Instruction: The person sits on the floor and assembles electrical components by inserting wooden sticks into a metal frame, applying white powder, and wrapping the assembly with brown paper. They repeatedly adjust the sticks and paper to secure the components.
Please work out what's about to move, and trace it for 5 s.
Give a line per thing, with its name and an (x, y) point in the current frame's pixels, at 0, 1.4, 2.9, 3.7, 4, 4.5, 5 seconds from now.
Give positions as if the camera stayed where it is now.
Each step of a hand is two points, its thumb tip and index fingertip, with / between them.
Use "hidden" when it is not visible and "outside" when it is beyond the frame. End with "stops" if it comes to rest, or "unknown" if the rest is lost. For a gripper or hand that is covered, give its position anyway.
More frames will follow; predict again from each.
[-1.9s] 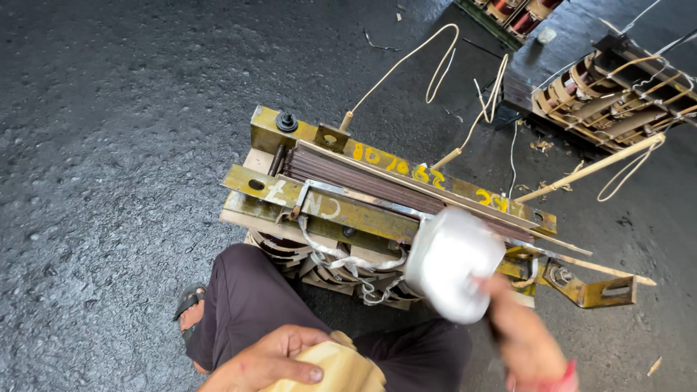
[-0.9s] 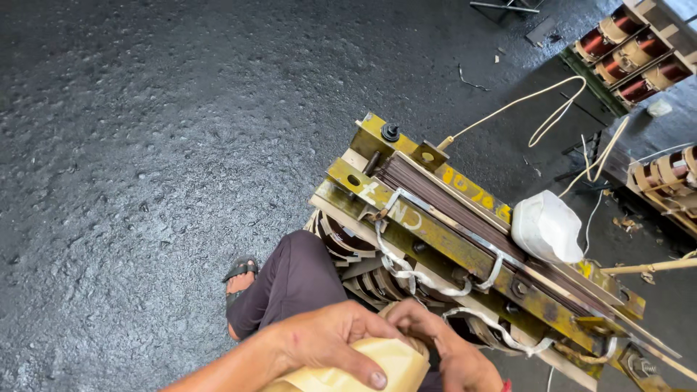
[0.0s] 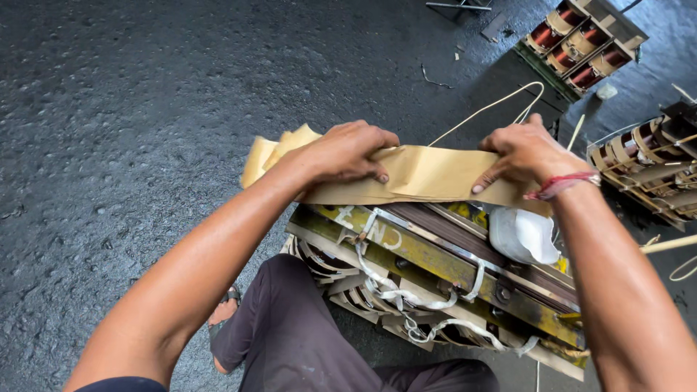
stack of brown paper strips: (408, 174) (370, 157) stops
long paper-wrapped metal lead strip: (523, 286) (501, 261) (542, 280) (548, 288) (563, 314) (544, 285) (546, 277)
left hand: (386, 180)/(389, 148) (545, 331)/(585, 313) (492, 250)/(507, 241) (399, 224)/(410, 211) (358, 226)/(366, 206) (406, 192)/(383, 196) (388, 189)/(377, 198)
right hand: (478, 196)/(480, 157) (693, 351)/(670, 351) outside (567, 340)/(571, 345) (480, 246)/(478, 249) (486, 212)/(454, 234) (504, 223)/(466, 234)

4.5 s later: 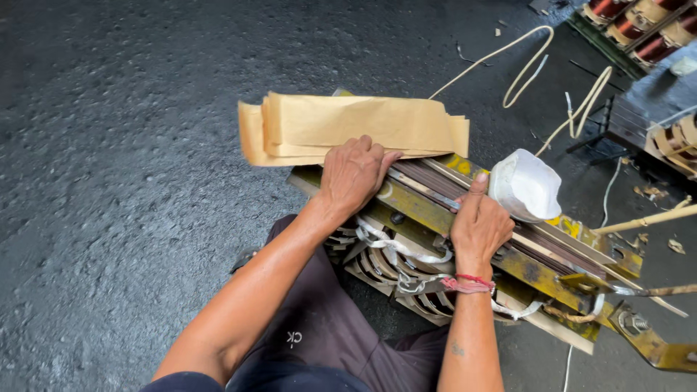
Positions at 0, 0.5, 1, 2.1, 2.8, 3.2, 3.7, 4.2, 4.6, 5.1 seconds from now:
long paper-wrapped metal lead strip: (544, 255) (563, 246) (551, 253) (548, 257) (556, 258) (566, 267) (563, 262) (559, 265) (546, 263) (550, 262)
left hand: (396, 156)/(374, 161) (374, 150)/(366, 161) (483, 235)/(517, 223) (536, 246)/(533, 243) (583, 257)/(541, 244) (566, 267)/(544, 264) (563, 268)/(545, 255) (560, 270)/(543, 259) (546, 271)/(533, 262) (539, 269)/(535, 260)
right hand: (483, 177)/(456, 205) (492, 184)/(460, 200) (533, 290)/(528, 292) (621, 319)/(607, 326) (590, 371)/(569, 347) (621, 335)/(591, 319) (642, 330)/(606, 324) (633, 323)/(606, 321) (636, 328)/(614, 328) (624, 322)/(599, 327)

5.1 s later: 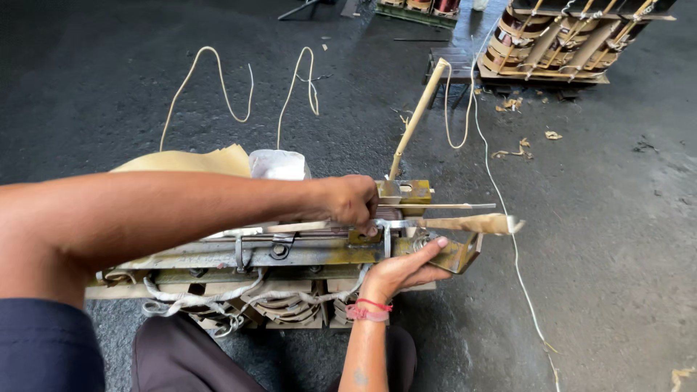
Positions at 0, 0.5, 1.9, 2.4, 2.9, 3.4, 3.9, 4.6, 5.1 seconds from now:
long paper-wrapped metal lead strip: (379, 223) (383, 219) (382, 224) (352, 222) (362, 216) (364, 207) (355, 217) (294, 227) (300, 223)
left hand: (372, 236)/(369, 228) (379, 231)/(379, 221) (388, 228)/(383, 218) (333, 218)/(320, 225) (334, 211)/(322, 220) (329, 211)/(336, 206) (323, 224)/(325, 215) (121, 272)/(111, 264) (126, 268)/(119, 257)
right hand: (446, 242)/(459, 252) (450, 240)/(458, 266) (449, 255)/(455, 257) (428, 223)/(450, 209) (459, 152)/(440, 191) (500, 178)/(452, 180) (489, 189)/(499, 191) (183, 229)/(211, 232) (176, 230)/(218, 248)

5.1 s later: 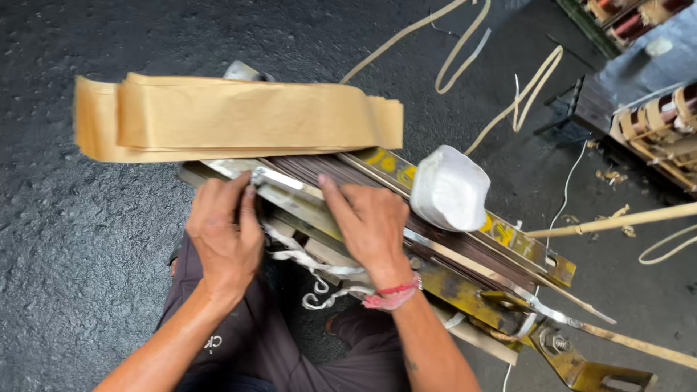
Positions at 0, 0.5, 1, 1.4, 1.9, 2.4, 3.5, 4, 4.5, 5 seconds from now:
long paper-wrapped metal lead strip: (474, 267) (525, 280) (511, 280) (505, 276) (506, 280) (497, 272) (502, 271) (499, 273) (502, 275) (509, 279)
left hand: (252, 191)/(249, 175) (310, 213)/(319, 194) (503, 263)/(469, 255) (507, 248)/(463, 255) (503, 289)/(461, 263) (498, 286)/(463, 266) (501, 281)/(471, 263) (500, 282)/(475, 262) (503, 279)/(479, 262) (492, 282)/(475, 264)
right hand: (325, 183)/(345, 217) (397, 248)/(431, 240) (563, 265)/(512, 268) (554, 244)/(499, 269) (561, 254)/(498, 268) (510, 236)/(495, 267) (523, 246)/(513, 272) (527, 240)/(511, 266) (521, 260)/(516, 269) (522, 299)/(560, 319)

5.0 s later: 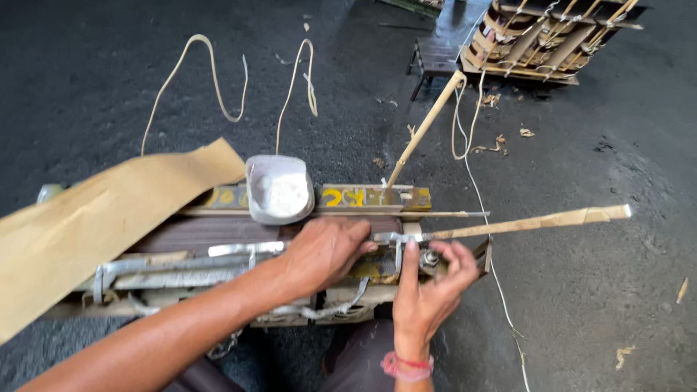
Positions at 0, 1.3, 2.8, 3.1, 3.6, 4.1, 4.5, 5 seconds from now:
long paper-wrapped metal lead strip: (376, 237) (381, 231) (388, 239) (397, 241) (389, 238) (368, 232) (387, 245) (379, 243)
left hand: (374, 246)/(354, 239) (376, 236)/(360, 238) (399, 232)/(370, 240) (408, 234)/(382, 238) (399, 229)/(374, 215) (206, 247)/(203, 244) (206, 256)/(201, 256) (161, 256)/(163, 255)
right hand: (407, 248)/(450, 246) (400, 229)/(393, 250) (412, 231)/(398, 242) (413, 237)/(395, 241) (420, 239)/(397, 243) (434, 223)/(418, 232) (444, 227)/(433, 240) (453, 239)/(432, 255)

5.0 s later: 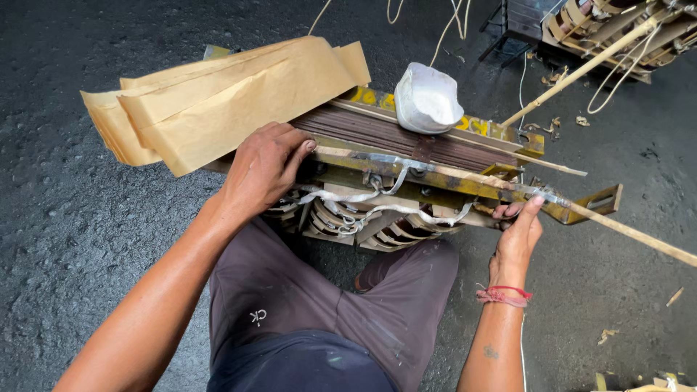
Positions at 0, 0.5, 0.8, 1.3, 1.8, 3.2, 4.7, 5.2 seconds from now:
long paper-wrapped metal lead strip: (495, 183) (491, 196) (511, 195) (473, 208) (487, 210) (457, 189) (450, 188) (461, 186)
left hand: (311, 145)/(306, 146) (309, 155)/(305, 150) (272, 159)/(275, 149) (355, 181)/(362, 163) (507, 217)/(491, 216) (256, 137)/(260, 155) (500, 201)/(499, 198) (503, 195)/(501, 192)
right hand: (544, 200)/(511, 213) (549, 226)/(521, 223) (523, 264)/(501, 265) (543, 218)/(504, 207) (533, 214)/(492, 223) (404, 174)/(390, 177) (689, 297)/(652, 263) outside/(671, 193)

